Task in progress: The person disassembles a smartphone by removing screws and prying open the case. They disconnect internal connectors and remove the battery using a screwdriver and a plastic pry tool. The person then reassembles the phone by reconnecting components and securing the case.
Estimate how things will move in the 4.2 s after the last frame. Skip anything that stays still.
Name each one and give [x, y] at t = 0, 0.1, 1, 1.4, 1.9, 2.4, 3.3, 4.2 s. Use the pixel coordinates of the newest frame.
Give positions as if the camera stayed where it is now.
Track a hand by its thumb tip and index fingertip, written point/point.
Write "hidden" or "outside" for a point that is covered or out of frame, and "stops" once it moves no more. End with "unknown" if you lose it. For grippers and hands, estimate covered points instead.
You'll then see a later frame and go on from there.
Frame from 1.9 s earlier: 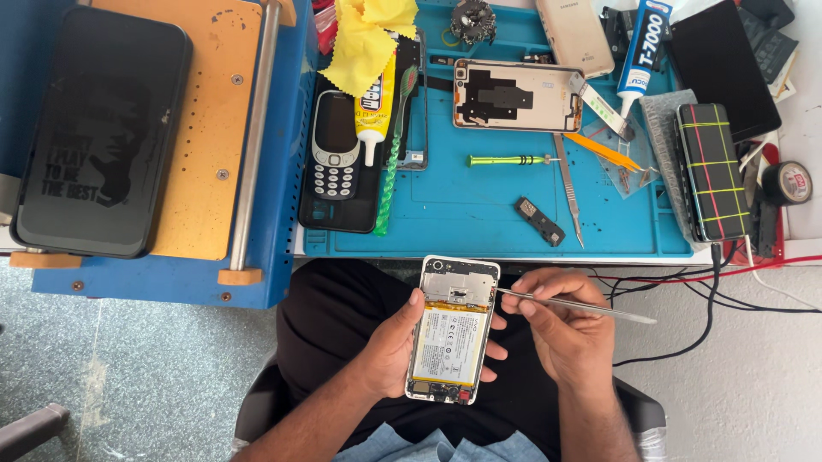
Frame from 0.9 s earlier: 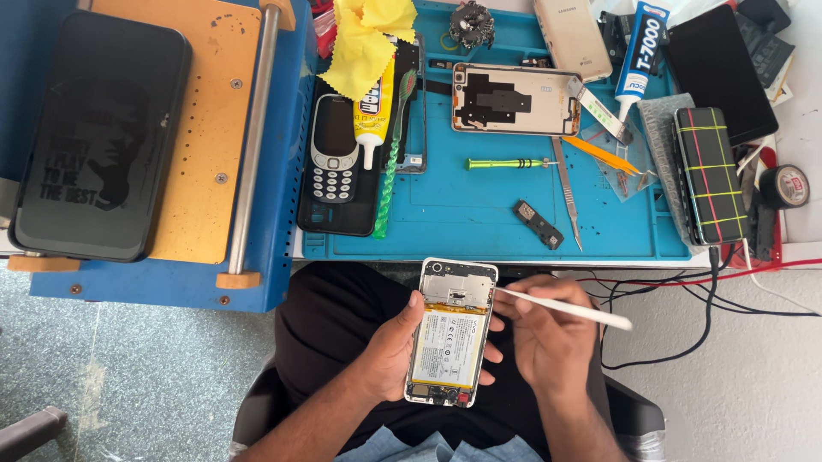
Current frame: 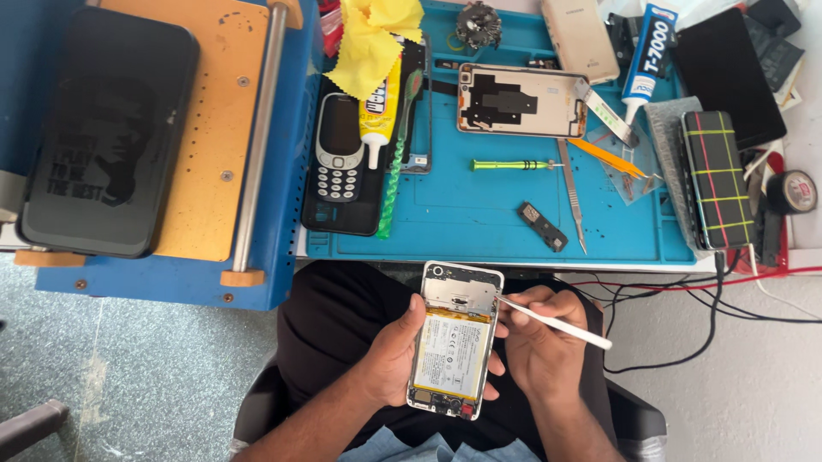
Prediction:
opened white smartphone: [455, 340] [455, 341] [458, 335] [462, 337] [462, 339] [467, 354] [446, 335] [450, 335]
metal tweezers: [555, 322] [554, 318] [578, 306] [546, 343] [531, 352] [596, 334] [571, 226] [612, 96]
silver and black motherboard cover plate: [462, 291] [463, 293] [467, 291] [476, 294] [479, 298] [525, 279] [530, 211] [569, 98]
small black speaker module: [543, 226] [543, 226] [543, 226] [543, 226] [543, 226] [543, 226] [526, 229] [551, 128]
left hand: [409, 291]/[491, 304] [412, 294]/[493, 305] [426, 291]/[494, 304] [431, 296]/[495, 318] [433, 296]/[491, 324] [443, 303]/[503, 324] [412, 289]/[480, 299] [416, 288]/[484, 298]
right hand: [522, 316]/[537, 311] [523, 314]/[538, 308] [576, 297]/[568, 295] [494, 327]/[518, 274] [491, 322]/[511, 282] [559, 283]/[558, 285] [546, 233]/[563, 210] [566, 132]/[589, 109]

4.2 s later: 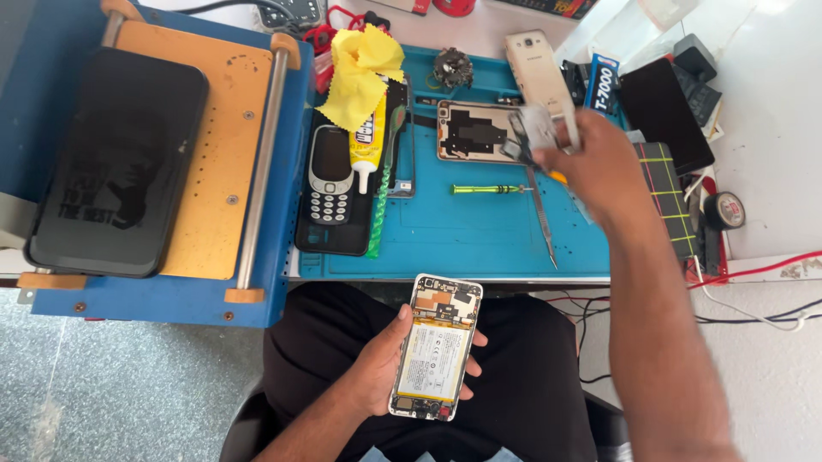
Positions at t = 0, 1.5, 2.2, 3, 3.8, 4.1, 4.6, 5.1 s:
opened white smartphone: [435, 348] [433, 346] [431, 346] [430, 344] [431, 341] [425, 336] [425, 330] [432, 335]
metal tweezers: [570, 126] [534, 319] [531, 340] [523, 313] [542, 317] [541, 323] [559, 350] [564, 352]
silver and black motherboard cover plate: [534, 127] [502, 124] stops
small black speaker module: [520, 153] [498, 142] stops
white phone battery with yellow edges: [433, 361] [430, 360] [431, 360] [428, 358] [427, 356] [422, 351] [425, 346] [430, 351]
left hand: [401, 303]/[467, 311] [396, 308]/[463, 314] [398, 307]/[463, 311] [391, 303]/[462, 309] [387, 300]/[461, 308] [380, 296]/[452, 299] [380, 295]/[449, 291] [388, 298]/[458, 294]
right hand: [533, 157]/[551, 137] [504, 327]/[517, 309] [498, 333]/[506, 325] [508, 317]/[513, 308] [521, 322]/[526, 313] [521, 328]/[525, 317] [540, 359]/[536, 349] [540, 361]/[560, 292]

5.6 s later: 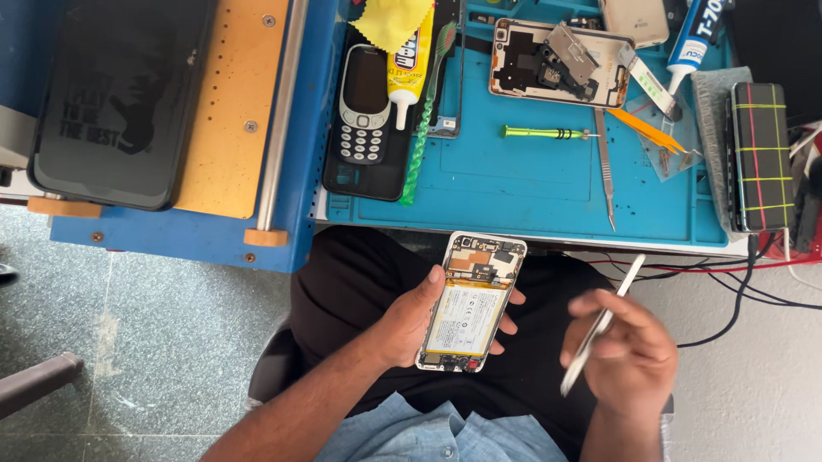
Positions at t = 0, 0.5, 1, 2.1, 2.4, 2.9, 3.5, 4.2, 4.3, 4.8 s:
opened white smartphone: [471, 302] [474, 309] [474, 315] [500, 397] [497, 393] [475, 331] [477, 335] [475, 331] [473, 328] [466, 321]
metal tweezers: [602, 325] [615, 323] [577, 330] [568, 354] [567, 353] [609, 392] [561, 428] [589, 416] [598, 415] [573, 419]
white phone battery with yellow edges: [465, 320] [467, 325] [467, 330] [499, 408] [493, 406] [477, 342] [478, 348] [476, 345] [476, 343] [473, 336]
left hand: [432, 262]/[507, 271] [447, 274]/[507, 284] [452, 283]/[505, 294] [492, 371]/[532, 381] [488, 362]/[527, 376] [432, 291]/[509, 313] [436, 297]/[508, 318] [437, 295]/[504, 303] [435, 296]/[503, 301] [429, 304]/[488, 287]
right hand: [606, 339]/[607, 295] [595, 329]/[570, 312] [553, 325]/[563, 313] [559, 361]/[558, 360] [557, 360]/[554, 358] [598, 395]/[598, 385] [532, 421]/[545, 410] [557, 408]/[565, 395] [561, 408]/[570, 397] [531, 391]/[548, 388]

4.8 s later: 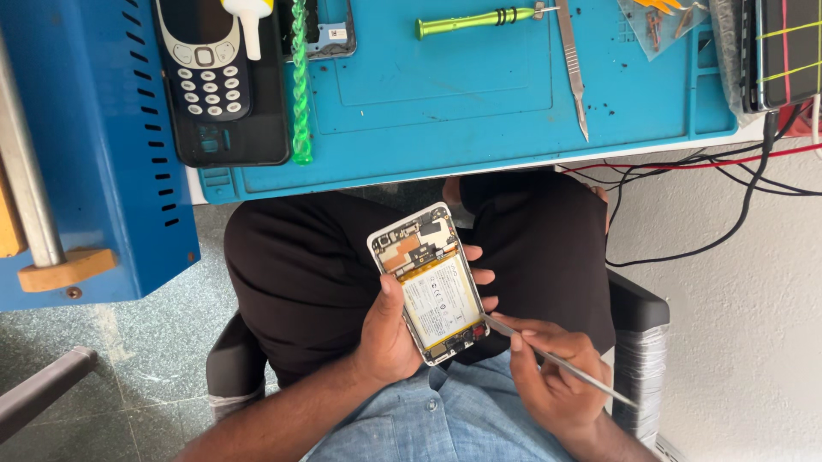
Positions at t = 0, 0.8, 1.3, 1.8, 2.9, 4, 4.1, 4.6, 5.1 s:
opened white smartphone: [429, 284] [412, 276] [418, 283] [422, 292] [483, 334] [467, 346] [467, 345] [471, 347] [474, 345]
metal tweezers: [560, 362] [548, 311] [565, 331] [582, 345] [609, 314] [587, 339] [583, 343] [589, 367] [582, 355]
white phone battery with yellow edges: [439, 299] [423, 293] [429, 300] [429, 310] [487, 354] [476, 371] stops
left hand: [380, 276]/[452, 238] [368, 293]/[431, 238] [355, 274]/[444, 246] [362, 274]/[451, 262] [496, 336]/[489, 291] [486, 357]/[482, 348] [485, 358]/[480, 349] [489, 358]/[483, 352] [491, 356]/[485, 349]
right hand: [514, 338]/[531, 334] [505, 304]/[512, 297] [534, 326]/[542, 318] [539, 331]/[548, 322] [578, 309]/[571, 298] [549, 334]/[545, 329] [545, 344]/[542, 339] [531, 354]/[537, 352] [546, 355]/[523, 343]

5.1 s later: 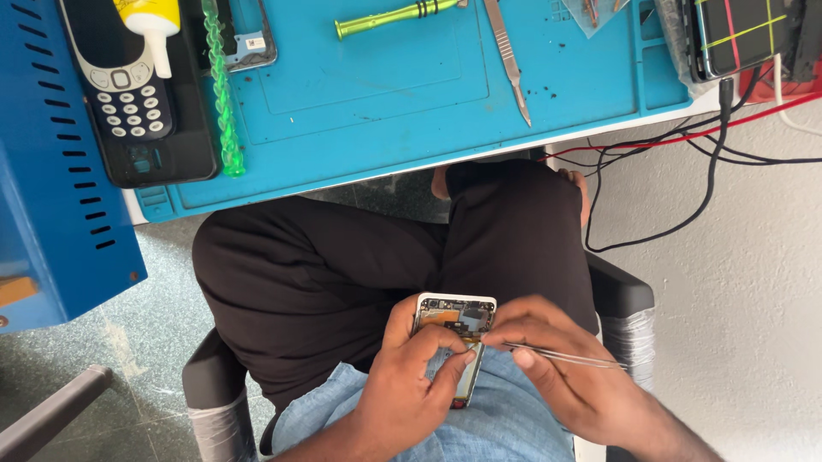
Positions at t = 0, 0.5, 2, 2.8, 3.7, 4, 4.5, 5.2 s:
opened white smartphone: [450, 349] [454, 357] [451, 366] [423, 357] [429, 353] [416, 330] [425, 263] [363, 180]
metal tweezers: [555, 354] [535, 317] [520, 307] [535, 377] [495, 335] [535, 326] [523, 249] [587, 131]
white phone battery with yellow edges: [456, 372] [455, 376] [460, 379] [433, 373] [436, 371] [426, 352] [436, 280] [400, 218]
left hand: [468, 359]/[460, 352] [473, 368]/[464, 359] [490, 396]/[467, 357] [456, 394]/[432, 341] [466, 400]/[444, 349] [424, 342]/[421, 313] [387, 282]/[332, 202] [316, 194]/[391, 154]
right hand: [520, 356]/[495, 344] [509, 336]/[510, 334] [506, 306]/[502, 317] [524, 363]/[532, 356] [488, 330]/[490, 341] [528, 317]/[514, 331] [475, 272]/[469, 268] [422, 221]/[439, 205]

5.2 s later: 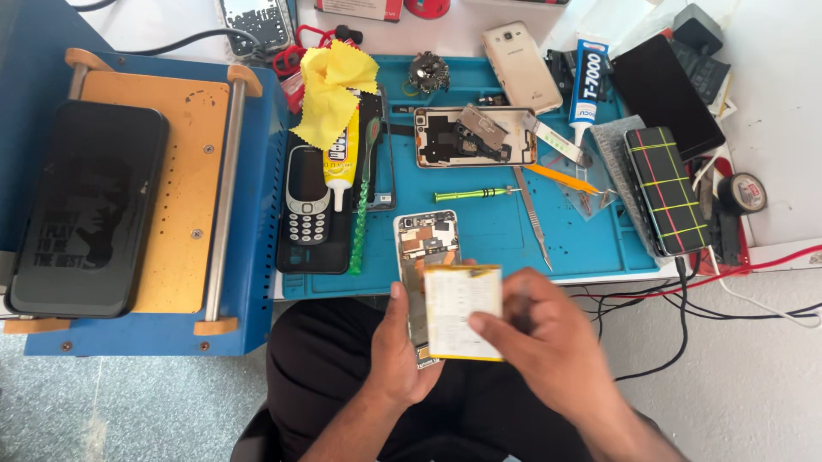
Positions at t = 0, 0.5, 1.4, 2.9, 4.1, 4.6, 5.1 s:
opened white smartphone: [428, 285] [436, 290] [440, 291] [452, 308] [461, 327] stops
metal tweezers: [594, 271] [626, 210] hidden [509, 291] hidden hidden hidden
white phone battery with yellow edges: [464, 312] [590, 188] [584, 193] stops
left hand: [394, 290]/[449, 270] [393, 279]/[448, 253] [398, 274]/[456, 258] [414, 295]/[467, 283] [428, 298]/[475, 291] [431, 302]/[469, 280] [431, 298]/[478, 291]
right hand: [474, 320]/[486, 310] [612, 200]/[616, 198] [560, 321]/[556, 287] [482, 293]/[488, 278] [460, 313]/[465, 300] [467, 307]/[473, 299] [470, 311]/[474, 304]

